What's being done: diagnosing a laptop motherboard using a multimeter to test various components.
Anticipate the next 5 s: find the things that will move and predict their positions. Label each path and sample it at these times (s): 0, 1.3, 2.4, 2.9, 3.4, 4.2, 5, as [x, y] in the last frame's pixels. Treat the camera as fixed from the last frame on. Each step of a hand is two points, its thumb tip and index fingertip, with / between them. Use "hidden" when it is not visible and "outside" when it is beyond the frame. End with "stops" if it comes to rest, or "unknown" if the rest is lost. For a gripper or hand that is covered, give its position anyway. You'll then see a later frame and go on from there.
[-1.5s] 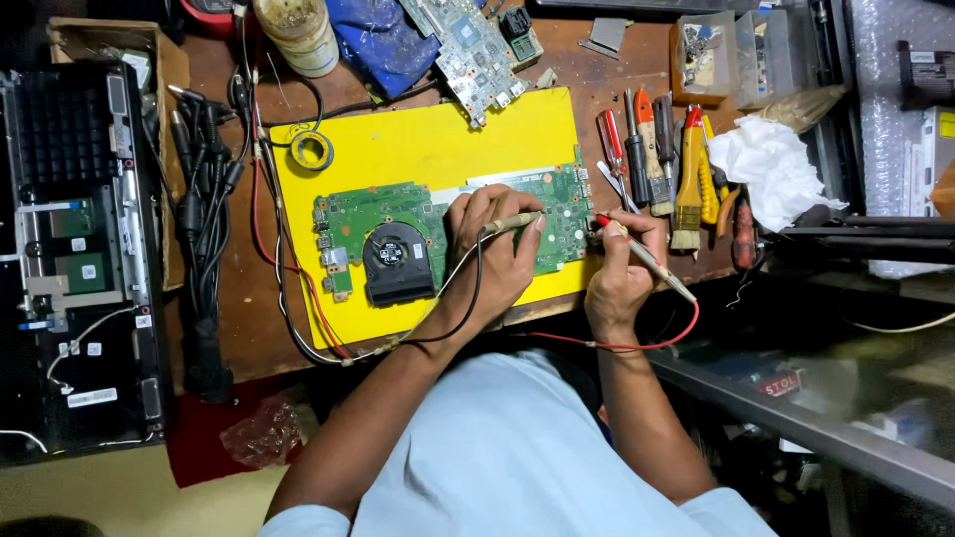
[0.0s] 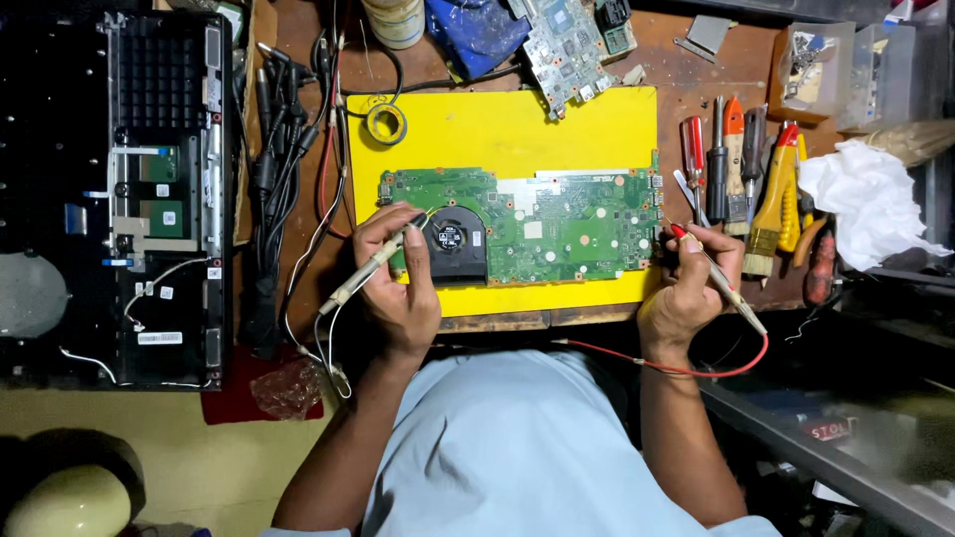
multimeter probe with black lead: [369, 267] [441, 247] [444, 239] [445, 238] [444, 237] [444, 238] [477, 263]
multimeter probe with red lead: [716, 276] [552, 254] [528, 246] [529, 244] [531, 244] [553, 237] [554, 242]
left hand: [415, 230]/[412, 219] [476, 223]/[471, 214] [471, 212]/[467, 203] [472, 211]/[466, 202] [470, 210]/[467, 204] [471, 212]/[467, 207] [491, 234]/[487, 227]
right hand: [693, 238]/[694, 231] [513, 225]/[522, 216] [493, 222]/[497, 213] [490, 223]/[494, 213] [497, 220]/[500, 212] [515, 211]/[519, 204] [510, 222]/[513, 213]

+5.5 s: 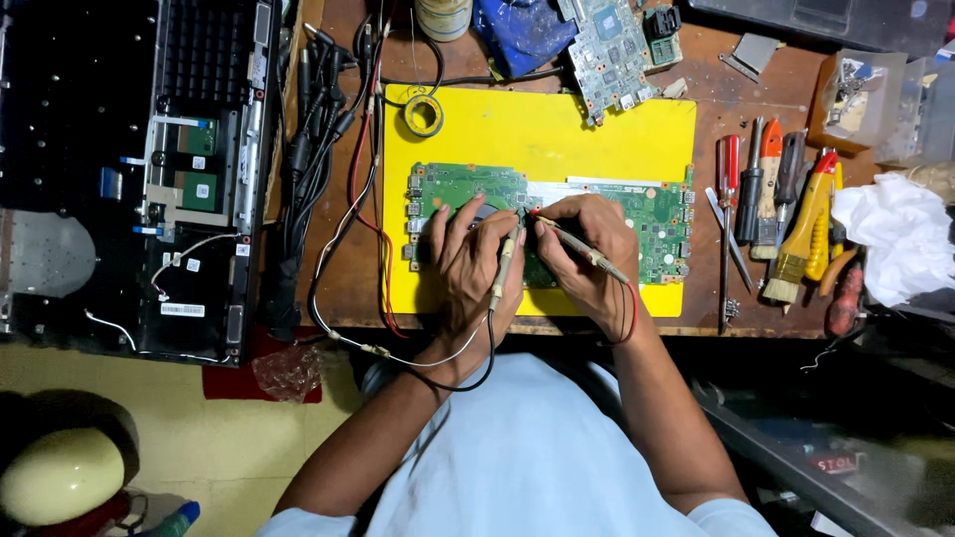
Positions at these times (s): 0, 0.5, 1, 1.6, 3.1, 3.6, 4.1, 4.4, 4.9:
multimeter probe with black lead: [504, 261] [503, 261] [491, 266] [493, 263] [463, 272] [486, 278] stops
multimeter probe with red lead: [582, 248] [583, 249] [571, 250] [569, 249] [676, 248] [598, 262] [585, 264] stops
left hand: [522, 232]/[516, 226] [523, 229]/[517, 225] [508, 231]/[501, 229] [507, 230]/[503, 227] [492, 234]/[487, 231] [516, 251]/[508, 251] stops
right hand: [541, 224]/[544, 216] [543, 223]/[546, 216] [530, 229]/[533, 217] [529, 231]/[529, 218] [646, 209]/[650, 206] [549, 243]/[555, 239] [539, 240]/[541, 240] stops

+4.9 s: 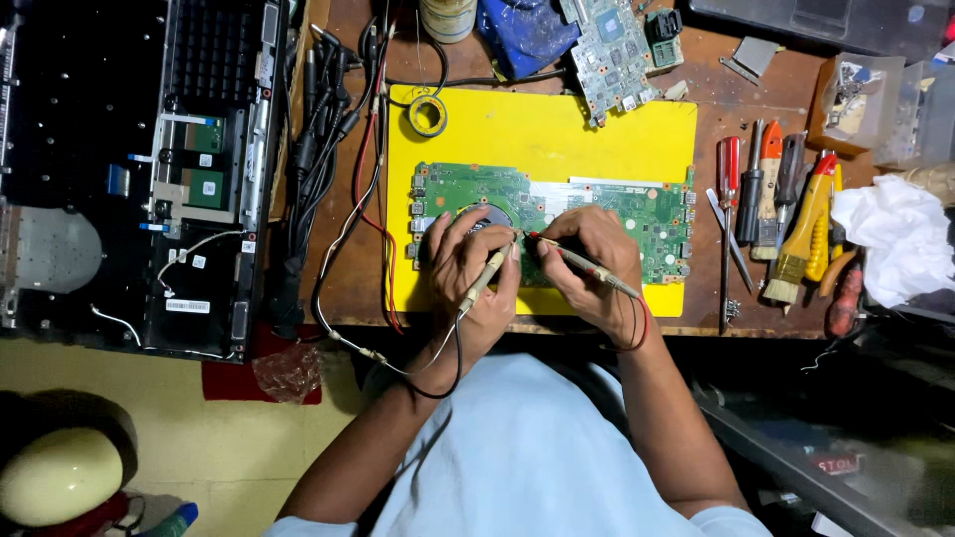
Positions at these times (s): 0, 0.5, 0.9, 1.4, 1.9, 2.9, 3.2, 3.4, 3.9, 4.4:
multimeter probe with black lead: [486, 274] [490, 272] [492, 273] [493, 272] [493, 273] [493, 255] [492, 254] [492, 253] [468, 252] [370, 250]
multimeter probe with red lead: [586, 265] [584, 264] [584, 264] [584, 264] [585, 263] [583, 264] [583, 263] [583, 263] [604, 264] [571, 242]
left hand: [515, 244]/[510, 249] [521, 242]/[513, 242] [522, 241]/[515, 243] [517, 238]/[512, 236] [517, 239]/[512, 239] [516, 235]/[512, 233] [517, 235]/[512, 234] [516, 235]/[511, 233] [500, 227]/[502, 225] [408, 211]/[403, 199]
right hand: [544, 241]/[548, 240] [543, 238]/[548, 235] [542, 237]/[547, 236] [540, 238]/[546, 235] [544, 236]/[549, 233] [542, 237]/[545, 234] [542, 237]/[544, 235] [541, 235]/[544, 234] [563, 234]/[565, 231] [533, 211]/[565, 177]

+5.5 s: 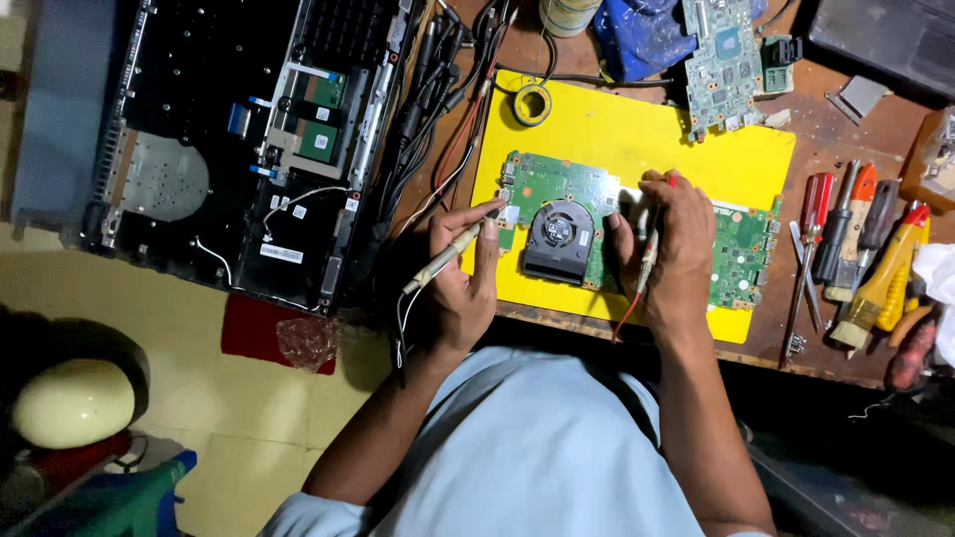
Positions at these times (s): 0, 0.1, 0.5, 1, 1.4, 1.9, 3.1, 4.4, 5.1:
multimeter probe with black lead: [449, 252] [449, 255] [479, 259] [489, 259] [488, 260] [488, 260] [444, 267] [479, 203] [478, 201]
multimeter probe with red lead: [651, 252] [648, 257] [562, 284] [562, 285] [563, 286] [565, 287] [564, 293] [562, 235] [561, 233]
left hand: [493, 229]/[490, 216] [494, 231]/[494, 219] [512, 232]/[510, 226] [517, 233]/[517, 228] [518, 232]/[517, 229] [518, 233]/[517, 231] [483, 234]/[480, 226] [509, 185]/[511, 182] [509, 183]/[512, 180]
right hand: [612, 217]/[645, 189] [615, 216]/[642, 191] [541, 258]/[550, 240] [538, 249]/[542, 244] [538, 250]/[543, 245] [539, 253]/[542, 247] [537, 265]/[543, 258] [536, 209]/[539, 199] [537, 208]/[539, 199]

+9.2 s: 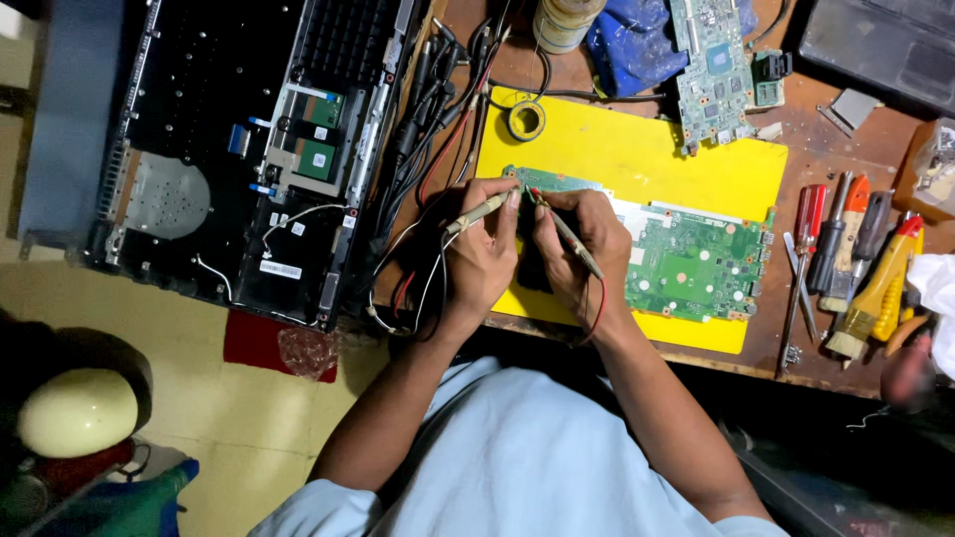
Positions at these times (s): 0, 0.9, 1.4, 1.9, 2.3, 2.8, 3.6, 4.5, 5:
multimeter probe with black lead: [482, 210] [484, 201] [484, 199] [488, 193] [490, 194] [471, 203] [538, 230] [563, 232] [565, 231]
multimeter probe with red lead: [570, 239] [568, 235] [568, 233] [565, 229] [564, 229] [680, 245] [725, 287] [645, 263] [646, 264]
left hand: [516, 195]/[518, 190] [518, 188]/[521, 182] [519, 185]/[522, 181] [519, 178]/[521, 177] [520, 178]/[522, 176] [513, 185]/[517, 176] [576, 204]/[573, 196] [593, 220]/[590, 215] [595, 218]/[592, 212]
right hand: [545, 210]/[548, 201] [543, 208]/[546, 200] [542, 207]/[547, 196] [539, 203]/[544, 191] [538, 202]/[543, 190] [662, 200]/[668, 185] [683, 246]/[695, 239] [618, 235]/[624, 224] [617, 234]/[622, 223]

